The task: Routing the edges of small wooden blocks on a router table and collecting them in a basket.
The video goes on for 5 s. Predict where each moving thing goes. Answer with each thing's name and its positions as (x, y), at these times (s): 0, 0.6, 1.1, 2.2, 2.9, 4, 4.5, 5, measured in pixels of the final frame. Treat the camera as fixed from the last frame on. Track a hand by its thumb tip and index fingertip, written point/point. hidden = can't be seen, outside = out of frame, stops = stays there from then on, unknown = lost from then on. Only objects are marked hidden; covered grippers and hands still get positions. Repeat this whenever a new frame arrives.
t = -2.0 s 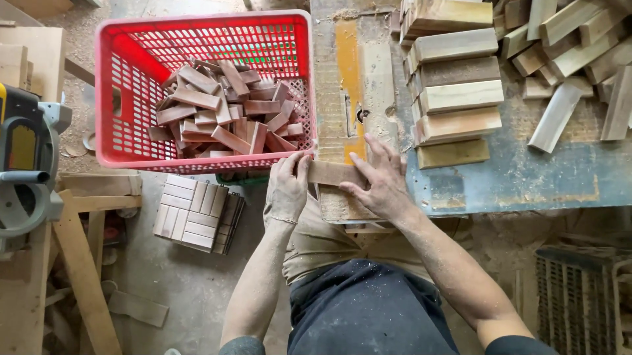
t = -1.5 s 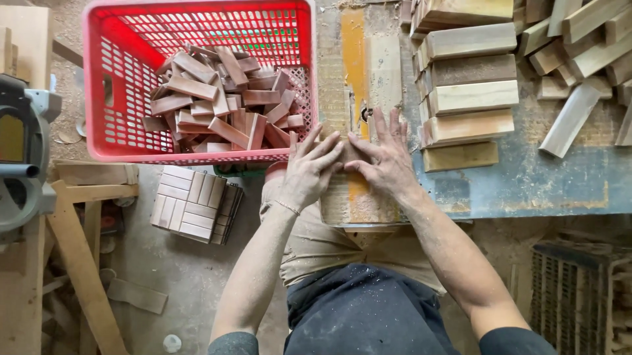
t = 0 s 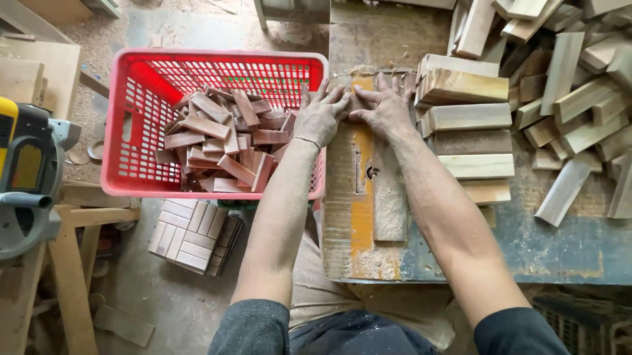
pinkish wooden block: (353, 103) (330, 180) (348, 212) (354, 116) (361, 184) (222, 116) stops
olive-tan wooden block: (487, 215) (487, 215) (487, 215) (487, 215) (487, 215) (487, 215) (461, 238) (400, 234)
left hand: (348, 114)/(350, 95) (339, 185)/(314, 161) (344, 233)/(346, 215) (351, 133)/(349, 111) (313, 181)/(352, 190) (435, 255)/(419, 212) (419, 257)/(419, 233) (375, 245)/(362, 215)
right hand: (348, 115)/(354, 85) (340, 224)/(356, 182) (350, 240)/(359, 211) (350, 132)/(358, 104) (418, 202)/(404, 187) (493, 234)/(511, 209) (453, 240)/(485, 226) (420, 234)/(439, 214)

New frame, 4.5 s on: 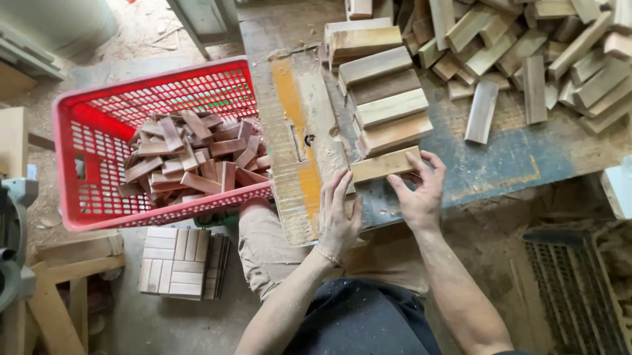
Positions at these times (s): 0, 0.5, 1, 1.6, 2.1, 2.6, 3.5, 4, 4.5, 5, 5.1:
olive-tan wooden block: (385, 165) (319, 167) (288, 194) (296, 167) (293, 136) (289, 95) (295, 192) (300, 155) (295, 126) (279, 100) (278, 98)
left hand: (361, 197)/(351, 172) (310, 191)/(287, 164) (271, 194)/(263, 192) (295, 178)/(294, 163) (293, 148)/(290, 133) (281, 101)/(285, 93) (287, 196)/(255, 170) (296, 165)/(292, 150) (292, 137)/(287, 121) (283, 114)/(275, 92) (271, 106)/(269, 93)
right hand: (391, 176)/(412, 154) (349, 171)/(360, 148) (308, 203)/(309, 174) (299, 178)/(301, 155) (294, 149)/(293, 124) (285, 104)/(287, 81) (310, 202)/(307, 176) (301, 164)/(298, 139) (297, 138)/(293, 113) (286, 105)/(284, 81) (286, 100)/(281, 83)

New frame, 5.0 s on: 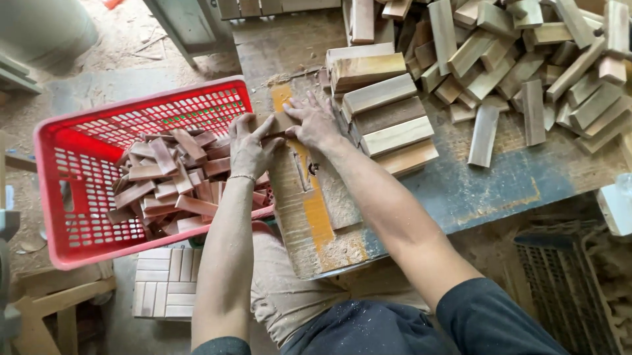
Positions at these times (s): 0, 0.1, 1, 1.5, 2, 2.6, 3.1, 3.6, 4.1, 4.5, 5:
olive-tan wooden block: (275, 123) (275, 122) (179, 144) (126, 165) stops
peach-toned wooden block: (407, 158) (407, 158) (407, 158) (407, 158) (372, 180) (301, 230) (307, 212) (300, 178) (297, 170) (295, 164) (295, 161)
left hand: (282, 141)/(272, 119) (269, 134)/(267, 121) (143, 184)/(141, 177) (367, 204)/(343, 171) (359, 218)/(326, 188) (274, 231)/(265, 237) (305, 227)/(300, 207) (300, 192)/(294, 172) (298, 185)/(292, 165) (293, 177)/(289, 158) (291, 173)/(288, 154)
right hand: (284, 132)/(281, 106) (285, 128)/(279, 111) (294, 148)/(291, 130) (438, 153)/(443, 131) (400, 197)/(425, 167) (319, 239)/(316, 210) (310, 226)/(308, 197) (302, 192)/(299, 165) (299, 184)/(297, 157) (299, 177)/(293, 151) (298, 172)/(292, 147)

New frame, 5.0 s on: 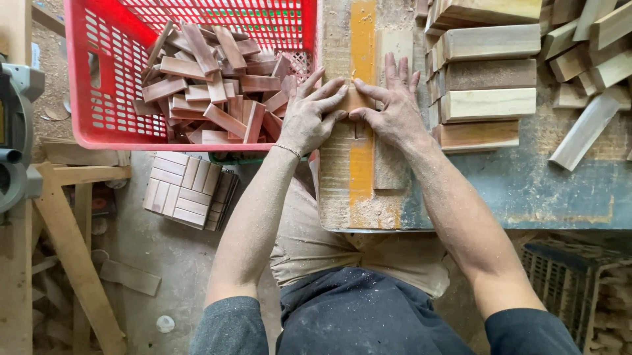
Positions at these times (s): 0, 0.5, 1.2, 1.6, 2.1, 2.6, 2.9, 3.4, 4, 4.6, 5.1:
peach-toned wooden block: (352, 99) (354, 68) (361, 16) (323, 144) (351, 158) (352, 113) (356, 103) (357, 74) (353, 41) (197, 62) (159, 85)
left hand: (344, 111)/(348, 88) (345, 81)/(349, 56) (348, 32)/(351, 14) (317, 142)/(287, 115) (348, 176)/(348, 156) (351, 129)/(350, 106) (350, 119)/(349, 97) (352, 87)/(351, 62) (340, 53)/(344, 30) (178, 83)/(204, 100) (452, 177)/(429, 121)
right hand: (352, 112)/(354, 81) (350, 83)/(354, 48) (363, 36)/outside (340, 173)/(348, 134) (354, 179)/(356, 150) (356, 129)/(357, 101) (358, 122)/(357, 92) (358, 88)/(359, 56) (361, 53)/(356, 26) (420, 101)/(414, 74) (501, 152)/(529, 122)

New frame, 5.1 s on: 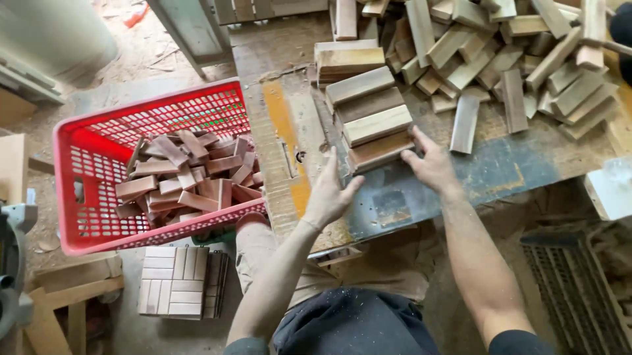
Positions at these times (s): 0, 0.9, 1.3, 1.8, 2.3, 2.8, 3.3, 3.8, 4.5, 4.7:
brown wooden block: (380, 149) (298, 191) (296, 209) (294, 206) (288, 169) (287, 158) (286, 146) (282, 117) (272, 136) (274, 150)
left hand: (363, 180)/(334, 146) (298, 198)/(287, 182) (287, 207)/(292, 201) (291, 218)/(285, 197) (287, 181)/(279, 160) (285, 170)/(278, 150) (277, 157)/(274, 138) (275, 126)/(268, 108) (244, 124)/(263, 139) (245, 140)/(267, 156)
right hand: (403, 153)/(414, 126) (285, 233)/(283, 213) (313, 220)/(309, 197) (301, 216)/(295, 192) (292, 179)/(286, 156) (288, 168)/(283, 145) (286, 154)/(279, 133) (273, 126)/(271, 102) (284, 114)/(274, 99) (290, 131)/(277, 112)

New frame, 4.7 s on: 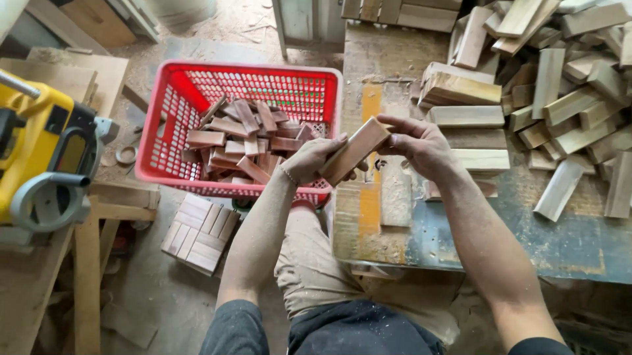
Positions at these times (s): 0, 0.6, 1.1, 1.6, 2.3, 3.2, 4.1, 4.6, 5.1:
brown wooden block: (354, 151) (270, 123) (265, 152) stops
reddish wooden block with knot hole: (460, 189) (460, 189) (462, 192) (380, 194) (347, 209) (359, 162) (370, 98) (353, 193) (363, 202)
left hand: (348, 135)/(359, 156) (289, 135)/(274, 132) (437, 215)/(427, 178) (351, 179)/(351, 186) (347, 223)/(344, 195) (354, 173)/(359, 157) (357, 100)/(362, 90) (351, 189)/(326, 169) (357, 210)/(360, 195)
right hand: (389, 141)/(382, 119) (466, 149)/(469, 128) (476, 214)/(508, 193) (420, 188)/(415, 194) (351, 223)/(358, 193) (362, 173)/(364, 149) (372, 110)/(380, 81) (363, 213)/(368, 182) (361, 215)/(363, 189)

